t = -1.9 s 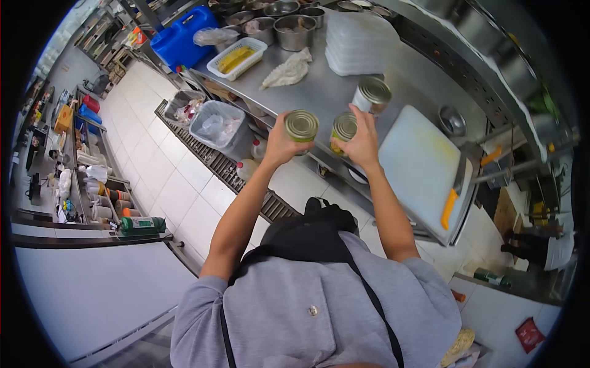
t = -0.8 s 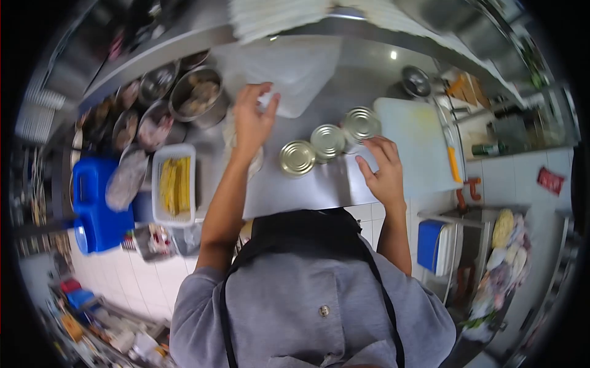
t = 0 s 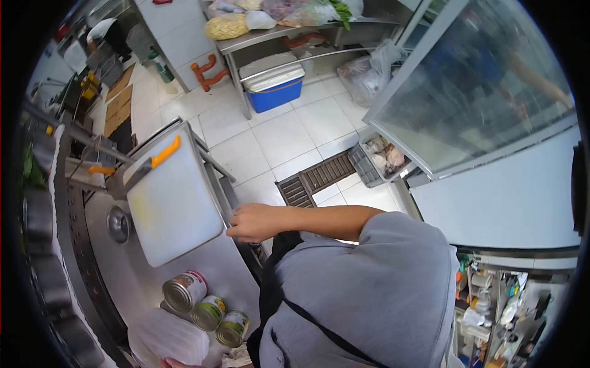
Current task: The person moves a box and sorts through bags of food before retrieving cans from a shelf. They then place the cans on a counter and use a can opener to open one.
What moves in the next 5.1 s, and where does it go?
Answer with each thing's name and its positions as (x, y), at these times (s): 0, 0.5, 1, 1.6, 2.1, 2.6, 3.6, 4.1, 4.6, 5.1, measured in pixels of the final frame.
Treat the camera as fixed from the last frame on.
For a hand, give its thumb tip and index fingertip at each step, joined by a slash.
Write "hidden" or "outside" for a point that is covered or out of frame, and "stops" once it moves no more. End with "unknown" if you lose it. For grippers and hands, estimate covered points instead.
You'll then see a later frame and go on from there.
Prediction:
left hand: (166, 358)/(162, 358) outside outside outside (158, 354)/(159, 357) (160, 332)/(162, 337) (187, 359)/(196, 360) (198, 363)/(203, 363) (193, 337)/(193, 337) (196, 333)/(195, 333)
right hand: (242, 237)/(236, 230) (244, 244)/(236, 236) (237, 241)/(229, 236) (243, 236)/(232, 229) (245, 225)/(232, 218) (241, 215)/(227, 208) (241, 258)/(229, 255) (249, 262)/(236, 257) (262, 249)/(251, 243) (263, 247)/(252, 241)

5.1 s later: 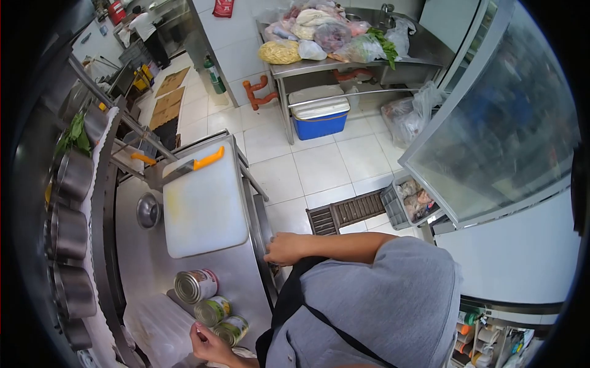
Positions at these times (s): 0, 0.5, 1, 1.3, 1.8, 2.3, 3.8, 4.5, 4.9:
left hand: (195, 321)/(194, 322) (205, 322)/(201, 321) (194, 292)/(187, 290) (189, 229)/(182, 230) (212, 146)/(204, 146) (187, 197)/(180, 198) (211, 270)/(208, 278) (234, 260)/(232, 268) (217, 300)/(216, 307)
right hand: (280, 263)/(272, 256) (300, 263)/(291, 256) (321, 223)/(314, 210) (342, 164)/(336, 154) (339, 117)/(334, 109) (269, 128)/(260, 122) (183, 180)/(179, 171) (206, 178)/(204, 179) (208, 178)/(203, 178)

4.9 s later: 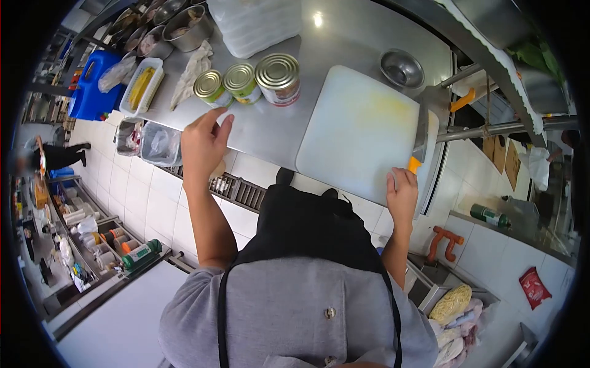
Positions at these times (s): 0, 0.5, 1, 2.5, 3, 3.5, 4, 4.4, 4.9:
black-handled can opener: hidden hidden hidden (305, 114) (329, 129) (329, 129) (329, 129) hidden hidden
left hand: (231, 116)/(226, 108) (238, 79)/(235, 72) outside (297, 137)/(295, 128) (231, 181)/(222, 168) (147, 227)/(143, 225) (127, 227)/(126, 231) (83, 184)/(81, 188) (49, 127)/(48, 126)
right hand: (391, 174)/(394, 168) (364, 165)/(369, 162) (361, 154)/(363, 153) (374, 120)/(374, 111) (237, 154)/(237, 147) (112, 197)/(108, 193) (64, 179)/(62, 177) (61, 157)/(59, 153) (52, 121)/(51, 118)

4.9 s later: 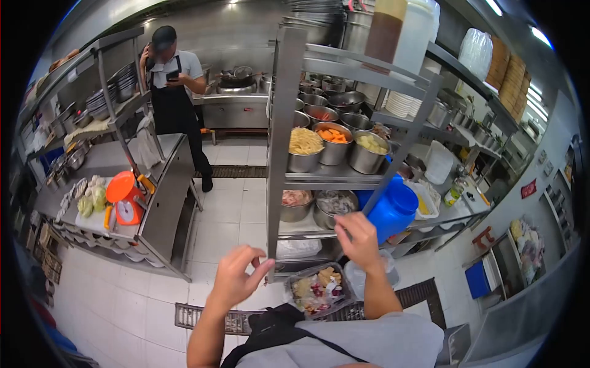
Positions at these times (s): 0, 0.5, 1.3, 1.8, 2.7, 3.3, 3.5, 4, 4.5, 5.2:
steel colander and bowl, nested: hidden hidden (317, 26) (319, 28) hidden hidden hidden (207, 201) (432, 307) (480, 284)
left hand: (265, 256)/(256, 254) (257, 40)/(256, 35) (292, 28)/(294, 15) (291, 24)/(293, 17) unknown
right hand: (339, 227)/(338, 218) (318, 31)/(302, 21) (298, 17)/(303, 3) (301, 12)/(306, 3) unknown

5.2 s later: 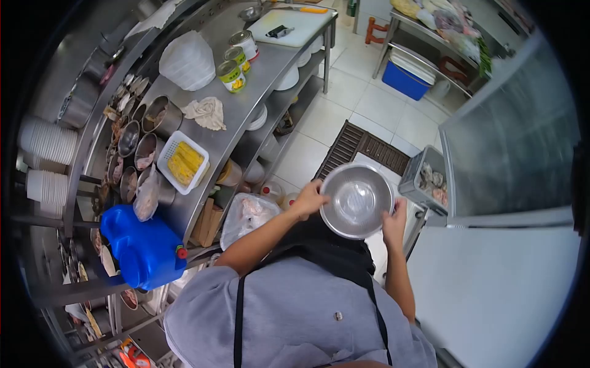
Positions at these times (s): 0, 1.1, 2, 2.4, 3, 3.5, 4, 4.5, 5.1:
large can with red and white label: (243, 45) (243, 45) (243, 45) (243, 48) (278, 16) (286, 13) (281, 15) (248, 36) (246, 37)
black-handled can opener: (279, 31) (279, 31) (279, 31) (279, 38) (304, 3) (299, 3) (301, 8) (298, 16) (300, 15)
steel colander and bowl, nested: (356, 201) (236, 18) outside stops
left hand: (327, 201)/(327, 192) (227, 32)/(224, 36) (270, 22)/(264, 21) (248, 42)/(224, 44) (283, 17)/(262, 10) (294, 18)/(274, 6) (287, 18)/(266, 9) (251, 34)/(233, 32) (296, 13)/(292, 5)
right hand: (383, 210)/(389, 201) (354, 20)/(353, 20) (301, 13)/(296, 9) (276, 34)/(267, 34) outside/(294, 2) (296, 4)/(290, 1) (298, 8)/(293, 6) (293, 7)/(288, 11) (293, 14)/(292, 21)

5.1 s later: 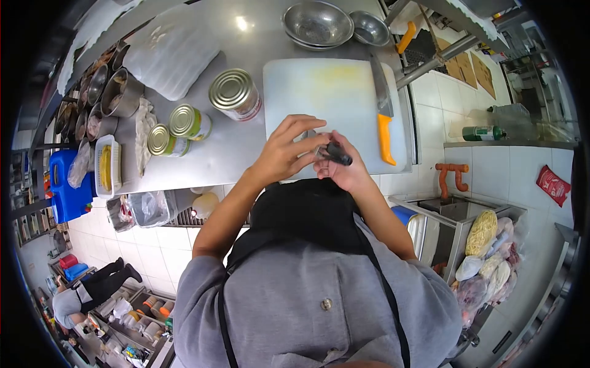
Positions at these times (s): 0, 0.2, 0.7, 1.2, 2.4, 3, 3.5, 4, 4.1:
large can with red and white label: (235, 94) (235, 94) (235, 94) (244, 96) (280, 99) (300, 120) (308, 131) stops
black-handled can opener: (330, 151) (318, 136) (327, 143) (328, 134) (373, 125) (372, 137) (371, 139) (355, 146) (352, 149)
left hand: (315, 154)/(326, 137) (317, 136)/(314, 124) (207, 114)/(183, 91) (253, 104)/(224, 69) (266, 80)/(254, 60) (266, 96)/(295, 94) (285, 141)/(310, 151) (310, 158)/(300, 96) (309, 158)/(302, 99)
right hand: (336, 129)/(318, 137) (343, 132)/(323, 126) (324, 131)/(330, 126) (325, 134)/(329, 129) (378, 110)/(388, 106) (378, 125)/(386, 118) (373, 129)/(381, 119) (349, 140)/(364, 139) (348, 142)/(359, 142)

